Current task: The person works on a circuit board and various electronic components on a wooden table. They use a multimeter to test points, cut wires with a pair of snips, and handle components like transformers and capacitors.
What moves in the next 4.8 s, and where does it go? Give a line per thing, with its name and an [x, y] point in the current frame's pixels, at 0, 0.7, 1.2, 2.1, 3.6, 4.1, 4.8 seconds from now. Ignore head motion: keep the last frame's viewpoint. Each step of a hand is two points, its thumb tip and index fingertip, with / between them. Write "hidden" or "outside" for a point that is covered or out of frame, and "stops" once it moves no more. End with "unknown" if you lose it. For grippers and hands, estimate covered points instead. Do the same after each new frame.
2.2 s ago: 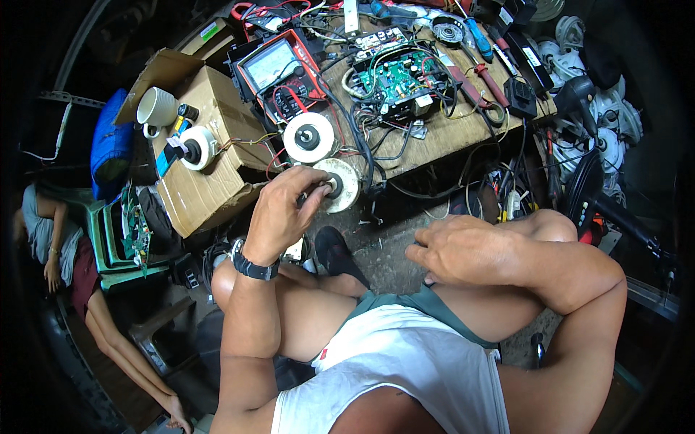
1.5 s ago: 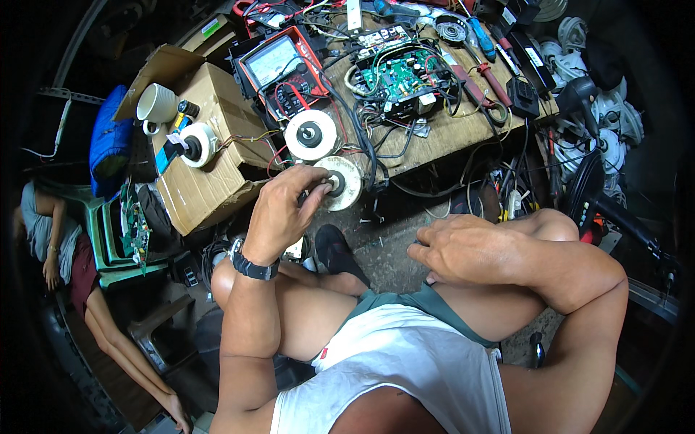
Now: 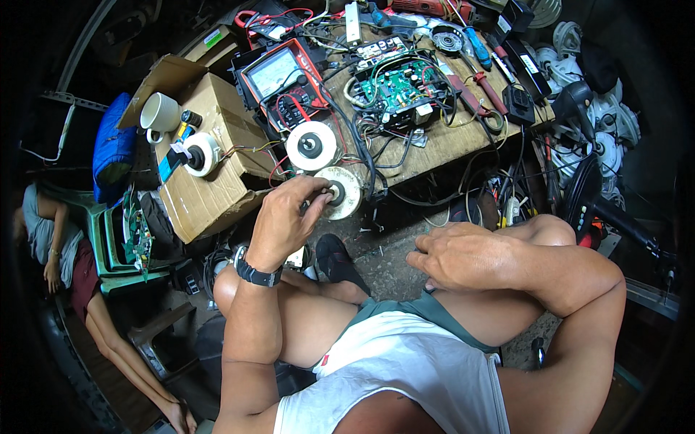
yellowed round fan motor: [337, 193] [336, 193] [338, 193] [331, 194] [354, 187] [347, 192] [343, 189]
white round fan motor: [312, 145] [312, 145] [312, 145] [315, 144] [326, 144] [323, 146] [320, 144]
left hand: [326, 200]/[324, 186] [327, 199]/[324, 187] [327, 200]/[322, 188] [303, 154]/[290, 151] [309, 146]/[303, 145] [305, 150]/[308, 146] [302, 149]/[301, 142]
right hand: [431, 283]/[424, 259] [432, 283]/[423, 259] [430, 282]/[422, 260] [371, 226]/[357, 179] [367, 212]/[360, 148] [363, 218]/[350, 158] [359, 216]/[346, 156]

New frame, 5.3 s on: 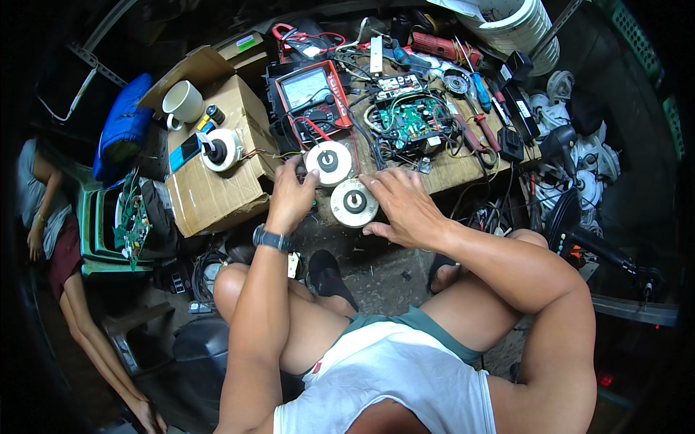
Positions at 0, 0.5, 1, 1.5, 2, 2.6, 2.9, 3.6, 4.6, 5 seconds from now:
left hand: [313, 172]/[302, 162] [357, 204]/[356, 193] [359, 202]/[356, 197] [358, 203]/[357, 197] [358, 203]/[356, 194] [358, 201]/[354, 195] [354, 203]/[351, 193] [350, 201]/[348, 192] [348, 205]/[346, 198] [354, 202]/[349, 195]
right hand: [371, 228]/[365, 177] [391, 231]/[384, 197] [401, 251]/[392, 220] [409, 253]/[400, 221] [417, 257]/[408, 228] [415, 260]/[407, 230] [413, 262]/[403, 230] [469, 230]/[461, 184] [498, 241]/[502, 235] [456, 193]/[446, 173]

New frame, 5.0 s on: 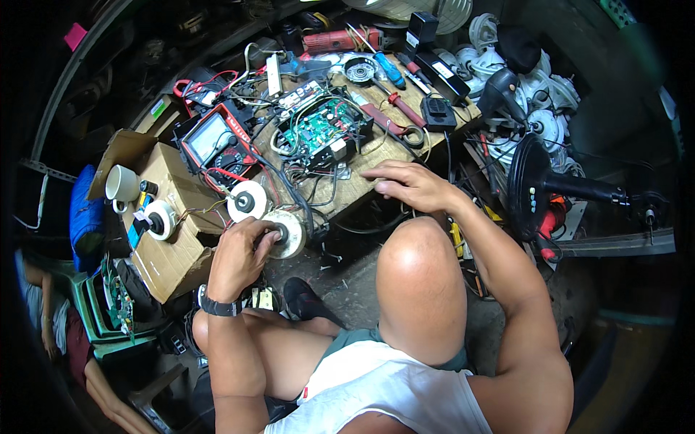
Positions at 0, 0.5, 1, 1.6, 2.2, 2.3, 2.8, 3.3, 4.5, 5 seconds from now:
right hand: [379, 191]/[365, 172] [333, 192]/[335, 171] [339, 192]/[341, 172] [339, 194]/[341, 170] [343, 195]/[338, 169] [342, 195]/[338, 169] [345, 192]/[343, 169] [344, 192]/[341, 168] [490, 235]/[486, 226] [489, 264]/[487, 264]

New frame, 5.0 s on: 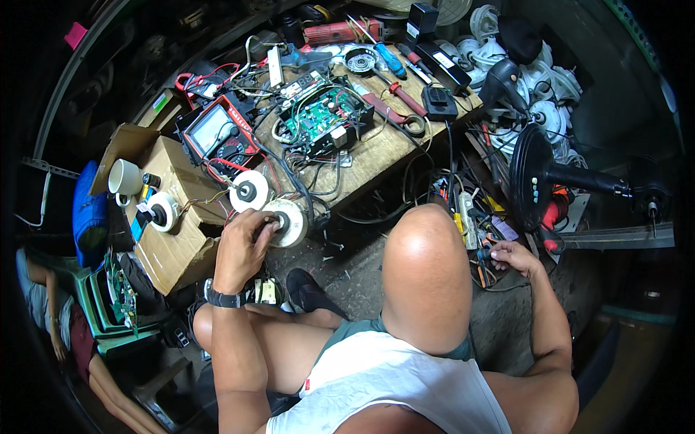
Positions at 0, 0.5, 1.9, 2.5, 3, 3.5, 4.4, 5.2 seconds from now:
right hand: [492, 254]/[490, 255] [484, 263]/[486, 265] [478, 237]/[486, 233] [359, 297]/[350, 276] [366, 285]/[359, 266] stops

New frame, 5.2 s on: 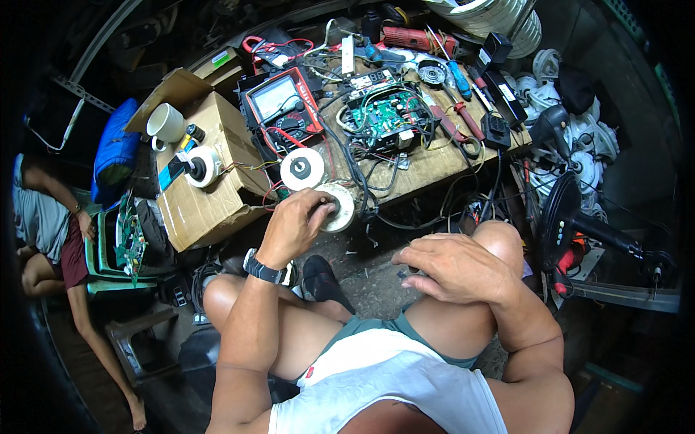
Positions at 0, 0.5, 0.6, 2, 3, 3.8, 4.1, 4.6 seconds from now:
left hand: [329, 210]/[327, 200] [328, 207]/[328, 199] [325, 207]/[325, 198] [328, 209]/[327, 202] [327, 204]/[321, 200] [320, 169]/[318, 165] [359, 139]/[355, 128] [302, 174]/[309, 124]
right hand: [409, 284]/[403, 262] [411, 285]/[404, 262] [439, 261]/[437, 238] [496, 243]/[498, 236] [456, 271]/[454, 261] [483, 193]/[481, 182] [416, 207]/[407, 186] [403, 200]/[386, 169]

